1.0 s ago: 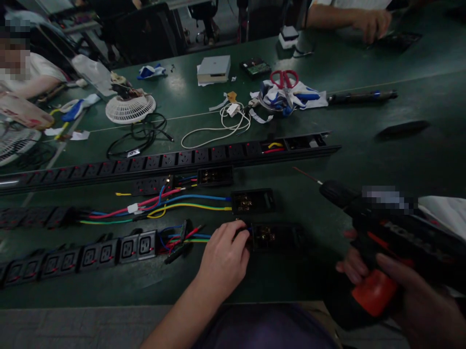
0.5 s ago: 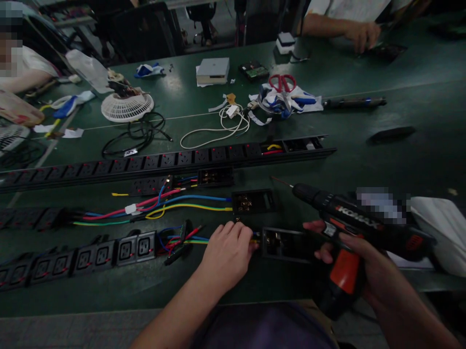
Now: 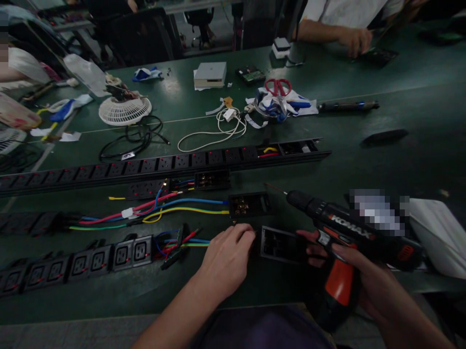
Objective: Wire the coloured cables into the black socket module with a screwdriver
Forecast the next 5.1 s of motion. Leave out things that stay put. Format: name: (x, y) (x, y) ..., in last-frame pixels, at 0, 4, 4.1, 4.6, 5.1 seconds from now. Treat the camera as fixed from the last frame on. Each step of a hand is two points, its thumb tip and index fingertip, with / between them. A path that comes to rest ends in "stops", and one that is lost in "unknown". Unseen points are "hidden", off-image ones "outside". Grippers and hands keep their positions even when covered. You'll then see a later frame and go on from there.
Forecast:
black and orange cordless screwdriver: (344, 231) hidden (336, 234) (332, 234) (321, 230)
left hand: (245, 243)/(255, 239) (252, 248)/(245, 260) (252, 248)/(246, 260) (255, 249)/(255, 261) (254, 249)/(252, 261)

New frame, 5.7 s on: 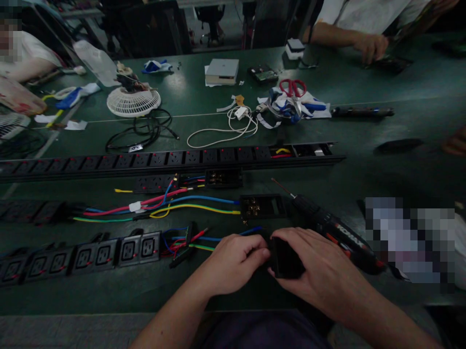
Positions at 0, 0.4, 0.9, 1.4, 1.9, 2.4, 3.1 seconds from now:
left hand: (266, 251)/(263, 263) (266, 257)/(261, 268) (265, 254)/(262, 265) (262, 253)/(278, 241) (264, 253)/(279, 245) (268, 258)/(266, 240) (263, 252)/(267, 249)
right hand: (279, 263)/(275, 237) (282, 272)/(272, 243) (282, 274)/(280, 242) (278, 269)/(274, 240) (275, 267)/(279, 241) (273, 277)/(276, 244) (281, 271)/(276, 244)

